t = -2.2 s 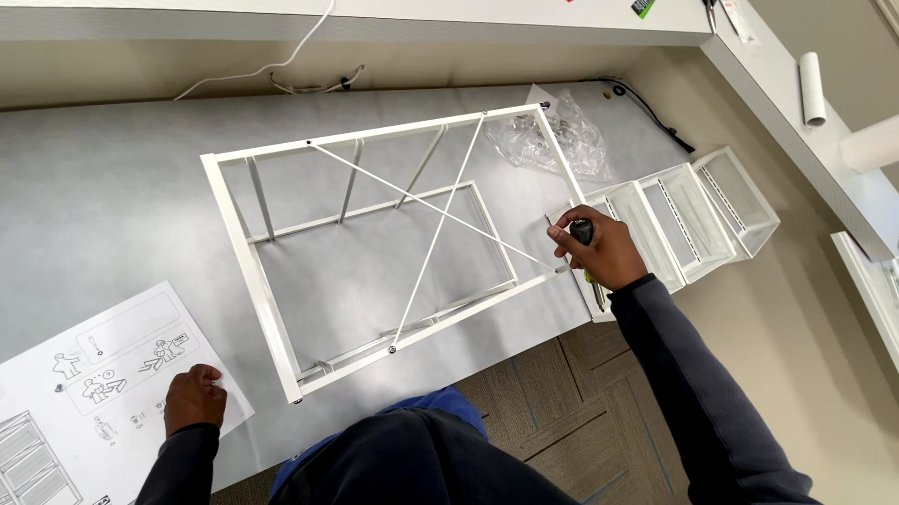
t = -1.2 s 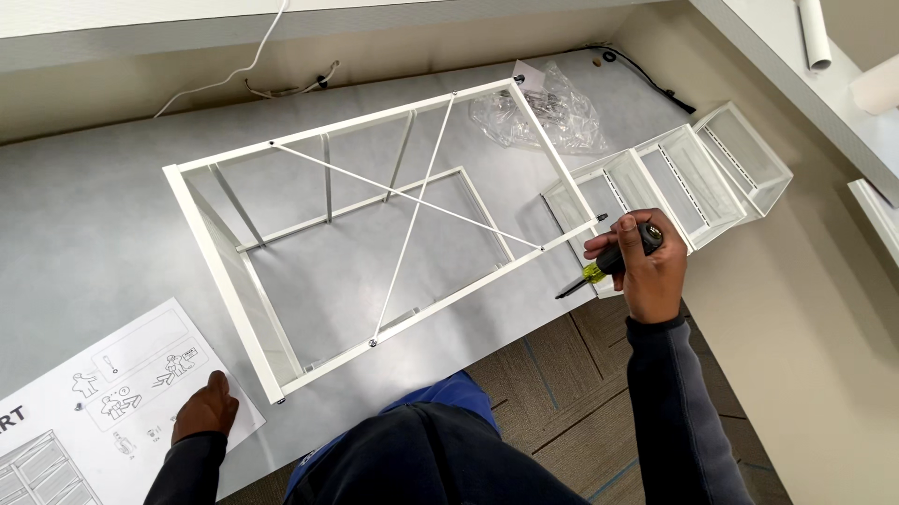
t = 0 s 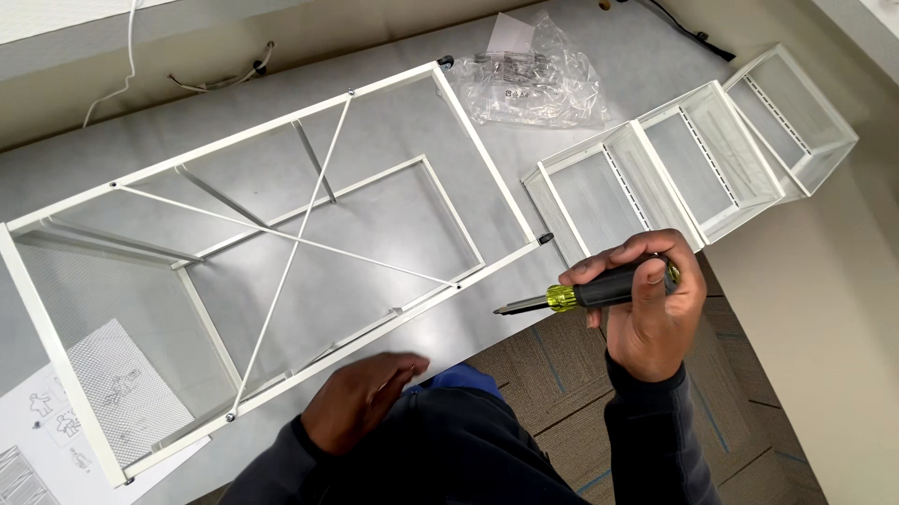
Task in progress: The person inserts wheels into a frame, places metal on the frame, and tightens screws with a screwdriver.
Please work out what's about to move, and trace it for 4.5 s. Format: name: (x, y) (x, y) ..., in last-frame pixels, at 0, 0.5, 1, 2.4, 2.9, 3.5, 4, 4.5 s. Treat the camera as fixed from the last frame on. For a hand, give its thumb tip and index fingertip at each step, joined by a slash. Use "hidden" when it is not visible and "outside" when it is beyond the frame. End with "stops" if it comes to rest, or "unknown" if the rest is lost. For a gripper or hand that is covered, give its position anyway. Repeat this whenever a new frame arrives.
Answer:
black and yellow screwdriver: (587, 292) (583, 276) (583, 266) (565, 268) (545, 249) (502, 255) (485, 254) (485, 256)
left hand: (409, 380)/(426, 367) (458, 310)/(471, 297) (468, 285)/(482, 276) (467, 276)/(475, 271) (456, 285)/(462, 274) (454, 293)/(447, 290) (454, 290)/(439, 288) (454, 294)/(439, 282)
right hand: (653, 264)/(621, 263) (629, 258)/(597, 253) (613, 263)/(588, 246) (576, 263)/(573, 254) (533, 226)/(524, 237) (455, 264)/(465, 259) (444, 262)/(445, 256) (444, 271)/(446, 264)

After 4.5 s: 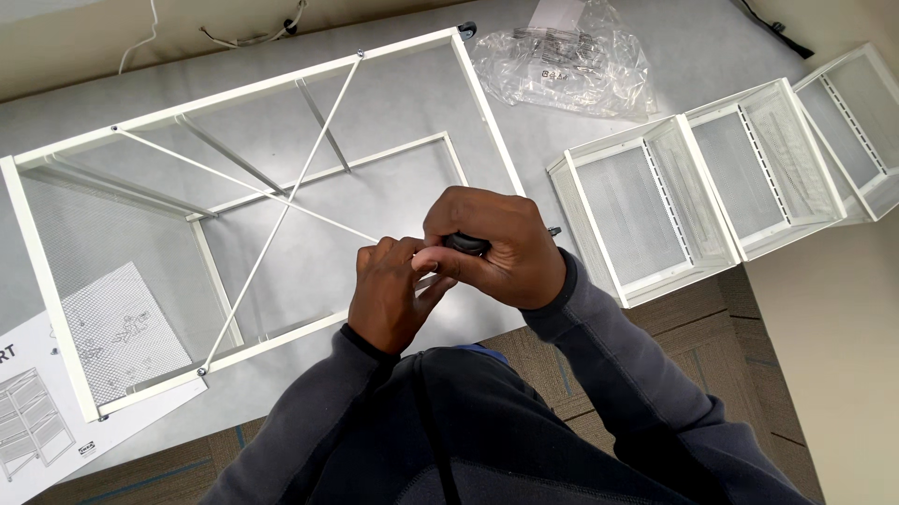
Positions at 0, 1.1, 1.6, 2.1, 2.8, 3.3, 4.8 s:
black and yellow screwdriver: (462, 245) (456, 247) (459, 263) (462, 249) (474, 241) (463, 247) (463, 249)
left hand: (448, 282)/(434, 267) (447, 280)/(445, 272) (462, 283)/(454, 252) (454, 251)/(464, 225) (461, 275)/(471, 234) (437, 236)/(488, 228) (442, 247)/(474, 251)
right hand: (414, 257)/(421, 249) (417, 266)/(411, 227) (455, 250)/(422, 231) (482, 244)/(424, 204) (432, 267)/(466, 221) (447, 267)/(424, 223) (448, 274)/(434, 233)

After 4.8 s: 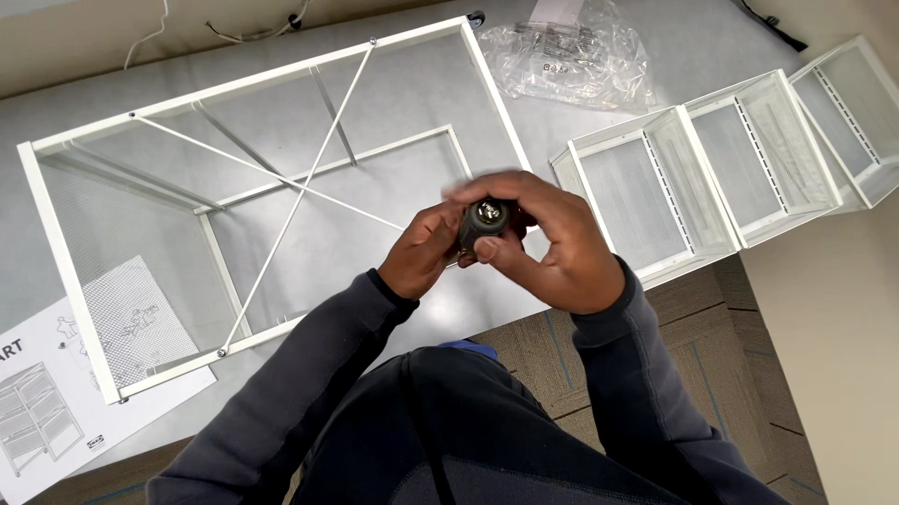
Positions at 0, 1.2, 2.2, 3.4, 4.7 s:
black and yellow screwdriver: (482, 224) (424, 277) (212, 370) (258, 317) (237, 321)
left hand: (460, 224)/(489, 231) (411, 294)/(408, 252) (66, 369)/(70, 362) (104, 345)/(107, 337) (125, 325)/(116, 327)
right hand: (471, 244)/(457, 206) (416, 319)/(426, 264) (234, 363)/(245, 331) (273, 261)/(288, 255) (251, 278)/(263, 263)

